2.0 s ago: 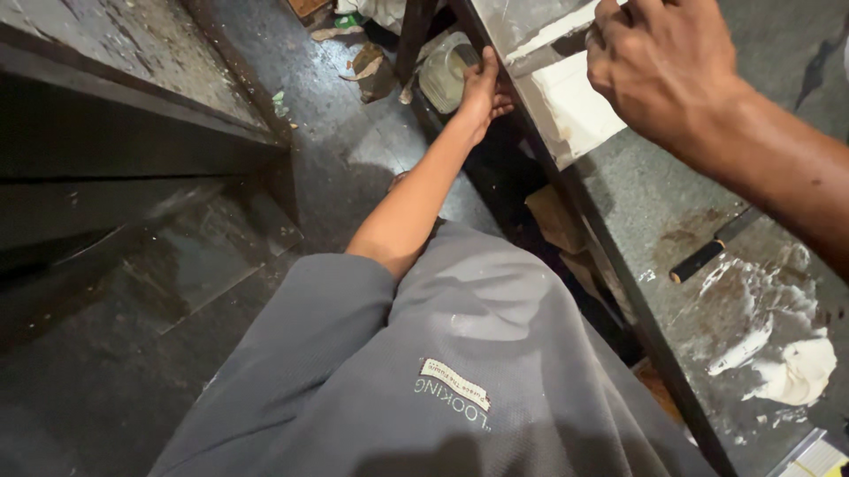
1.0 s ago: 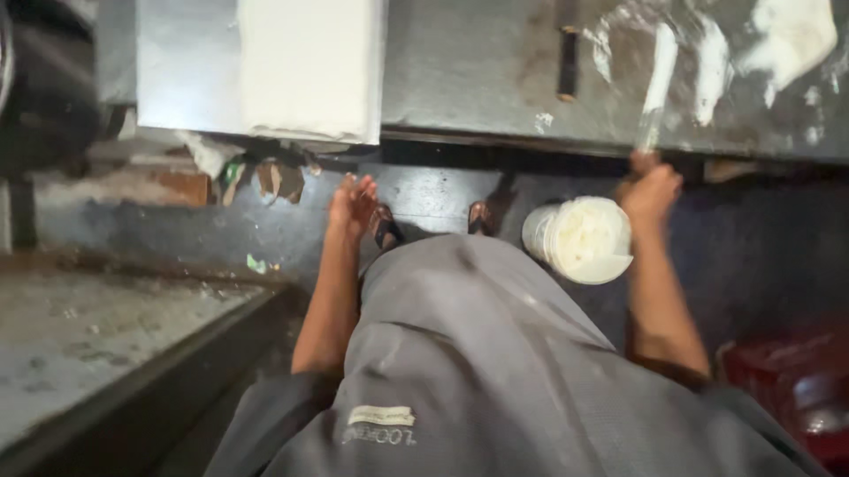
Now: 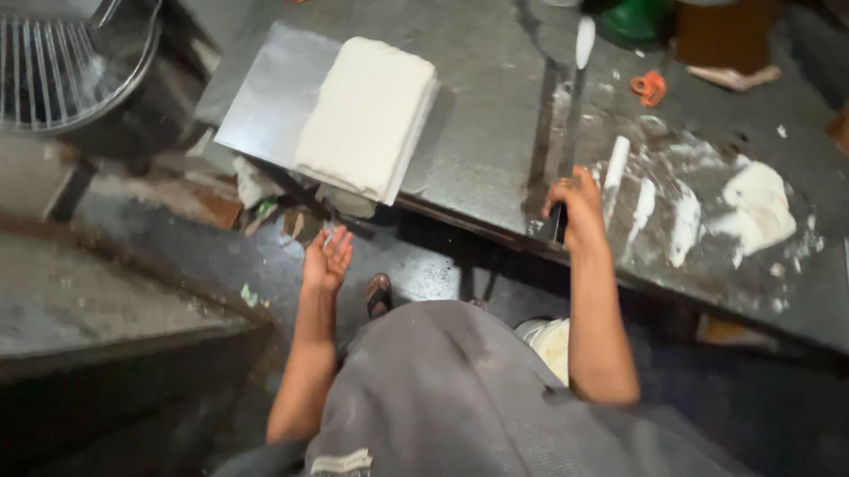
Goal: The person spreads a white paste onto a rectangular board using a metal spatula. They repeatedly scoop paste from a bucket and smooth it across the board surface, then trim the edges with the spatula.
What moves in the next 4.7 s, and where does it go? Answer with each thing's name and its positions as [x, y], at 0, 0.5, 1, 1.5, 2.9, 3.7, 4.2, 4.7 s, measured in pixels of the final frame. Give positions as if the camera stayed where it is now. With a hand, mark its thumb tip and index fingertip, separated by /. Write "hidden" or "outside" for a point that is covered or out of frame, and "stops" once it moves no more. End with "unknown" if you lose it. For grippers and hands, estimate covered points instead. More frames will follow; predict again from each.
white frosted cake on metal board: [338, 115] [338, 115] [328, 155] [340, 157] [269, 158] [347, 160] [368, 145] [356, 153]
long serrated knife with black handle: [573, 119] [356, 113] [290, 141] [326, 149] [591, 311] [384, 141] [390, 134] [304, 124]
left hand: [321, 234]/[330, 229] [298, 211]/[299, 201] [298, 197]/[303, 196] [304, 196]/[312, 197] [295, 209]/[306, 209] [323, 202]/[332, 203] [337, 200]/[346, 202] [342, 203]/[348, 205]
right hand: [553, 190]/[565, 167] [335, 140]/[299, 123] [202, 148]/[195, 136] [239, 156]/[253, 150] [561, 317]/[574, 307] [283, 175]/[274, 165] [303, 169]/[301, 166] [224, 150]/[214, 145]

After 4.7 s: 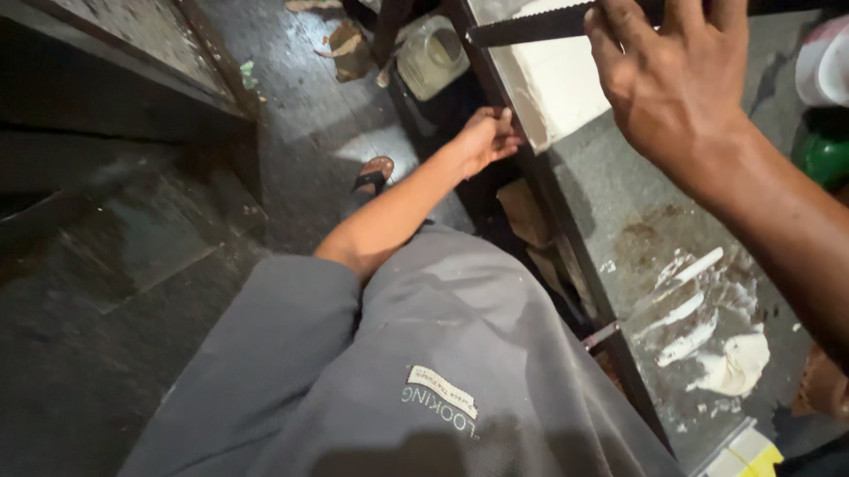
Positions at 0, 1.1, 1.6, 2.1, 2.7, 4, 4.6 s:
white frosted cake on metal board: [557, 66] [565, 72] [542, 71] [566, 98] [562, 125] [586, 80] [585, 127]
long serrated knife with black handle: [597, 19] [642, 190] [640, 364] [719, 293] [560, 55] [758, 319] [668, 369]
left hand: [511, 113]/[511, 116] [496, 109]/[497, 114] [469, 105]/[478, 124] [454, 100]/[452, 93] [469, 83]/[467, 89] [479, 105]/[497, 120] [451, 53]/[482, 75]
right hand: [631, 53]/[615, 26] [674, 224]/[658, 198] [604, 379]/[633, 370] [700, 315]/[726, 305] [596, 70]/[607, 62] [761, 373]/[763, 351] [639, 392]/[650, 384]

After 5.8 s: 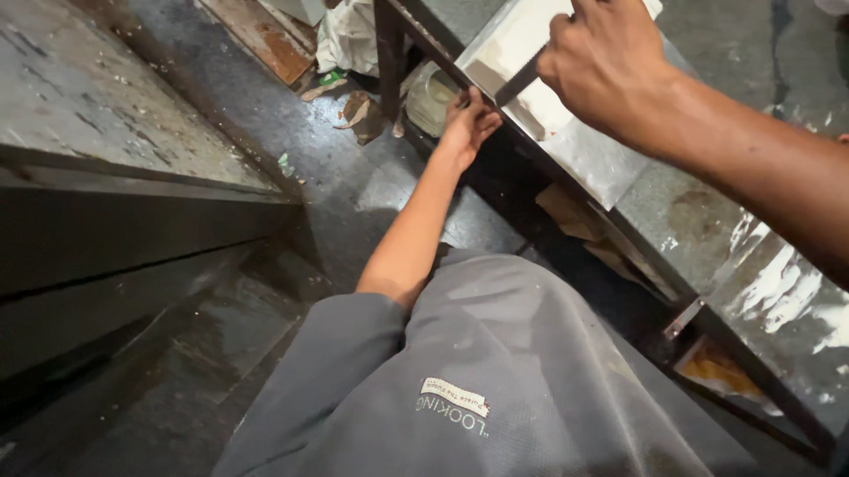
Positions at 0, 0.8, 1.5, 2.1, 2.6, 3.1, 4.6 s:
white frosted cake on metal board: [564, 113] [522, 68] [573, 56] [607, 60] [607, 60] [607, 60] [622, 125]
metal spatula with red-brown handle: [716, 281] [716, 281] [716, 281] [716, 281] [734, 259] [785, 332] [711, 283]
long serrated knife with black handle: [537, 69] [706, 119] [756, 388] [748, 158] outside [427, 11] [427, 11]
left hand: [477, 87]/[481, 92] [436, 91]/[461, 98] [508, 122]/[519, 142] [615, 252]/[617, 220] [433, 52]/[403, 47] [364, 7]/[325, 9] [516, 168]/[507, 160]
right hand: [565, 70]/[581, 71] [750, 137]/[735, 126] [710, 398]/[745, 394] [699, 201]/[721, 174] [660, 302]/[720, 296] [721, 359]/[743, 355] [687, 313]/[698, 309]

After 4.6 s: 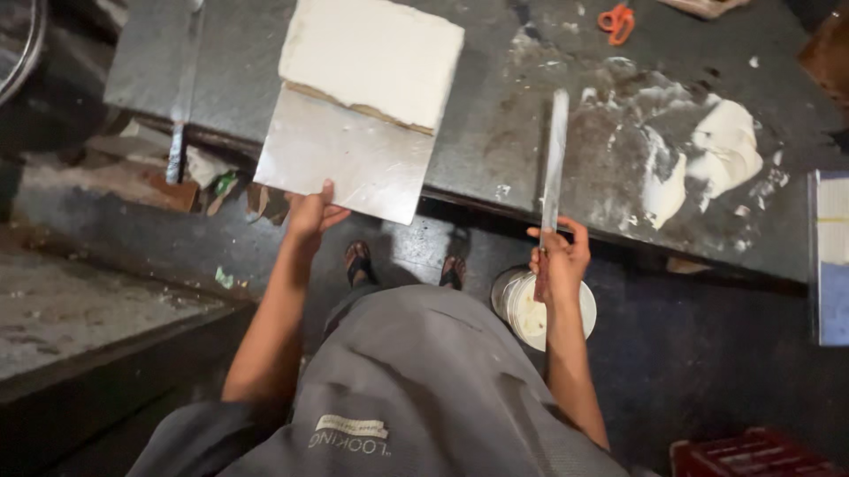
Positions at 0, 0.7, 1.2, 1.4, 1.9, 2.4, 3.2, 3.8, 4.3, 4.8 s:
white frosted cake on metal board: [361, 106] [352, 110] [364, 131] [369, 114] [352, 119] [321, 113] [348, 76] [361, 86] [360, 82] [353, 74]
metal spatula with red-brown handle: [552, 192] [406, 141] [592, 202] [594, 214] [525, 186] [427, 158] [534, 172] [617, 186] [550, 190] [545, 185]
left hand: [330, 181]/[329, 177] [327, 180]/[320, 175] [324, 203]/[322, 188] [247, 175]/[262, 170] [297, 176]/[320, 175] [289, 175]/[305, 169] [330, 166]/[368, 171] [336, 168]/[359, 167] [331, 165]/[361, 167] [326, 159]/[360, 166]
right hand: [547, 229]/[558, 220] [435, 194]/[440, 177] [575, 267]/[582, 247] [582, 250]/[587, 252] [529, 240]/[535, 227] [447, 201]/[452, 197] [529, 209]/[535, 209] [607, 238]/[625, 223] [534, 238]/[553, 218] [531, 235]/[550, 214]

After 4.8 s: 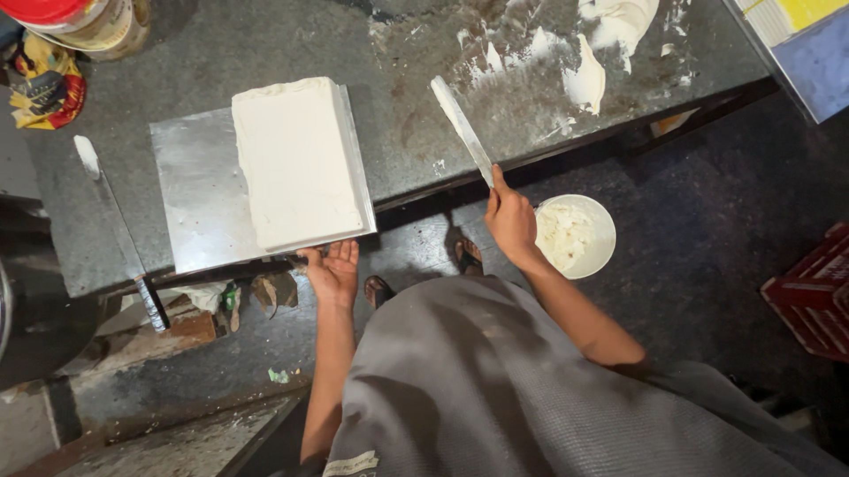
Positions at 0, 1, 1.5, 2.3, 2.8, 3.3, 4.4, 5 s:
metal spatula with red-brown handle: [474, 146] [459, 157] [539, 89] [539, 89] [539, 89] [532, 97] [521, 125] [544, 135]
left hand: [299, 247]/[329, 233] [303, 247]/[329, 233] [356, 271]/[352, 269] [398, 349]/[390, 292] [365, 284]/[347, 268] [346, 262]/[333, 257] [376, 259]/[364, 245] [449, 177]/[430, 140]
right hand: [493, 194]/[496, 166] [482, 196]/[481, 171] [529, 117]/[554, 80] [536, 154]/[549, 121] [520, 140]/[536, 110] [522, 129]/[541, 109] [516, 163]/[524, 147] [541, 174]/[540, 165]

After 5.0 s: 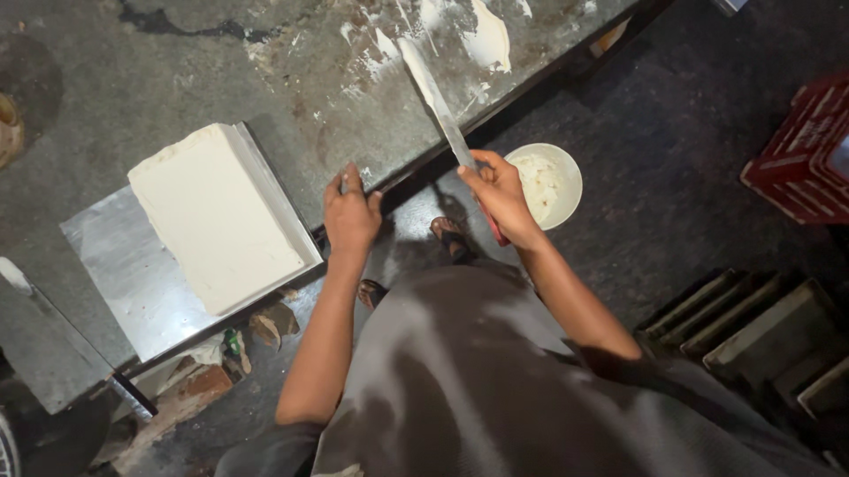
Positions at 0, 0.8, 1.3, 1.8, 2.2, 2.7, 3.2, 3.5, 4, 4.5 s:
metal spatula with red-brown handle: [451, 133] [440, 131] [443, 134] [445, 135] [453, 126] [469, 87] [437, 127] [458, 45] [493, 57] [455, 67]
left hand: [379, 193]/[348, 161] [382, 196]/[349, 169] [382, 194]/[352, 166] [382, 194]/[353, 165] [383, 195]/[355, 167] [386, 197]/[356, 170] [387, 198]/[357, 175] [388, 204]/[359, 181] [393, 201]/[364, 179] [420, 233]/[405, 208]
right hand: [462, 172]/[462, 160] [458, 172]/[459, 160] [457, 174]/[458, 163] [460, 176]/[460, 166] [463, 170]/[467, 153] [487, 140]/[491, 111] [472, 164]/[469, 132] [485, 99]/[484, 68] [527, 105]/[523, 73] [515, 105]/[501, 88]

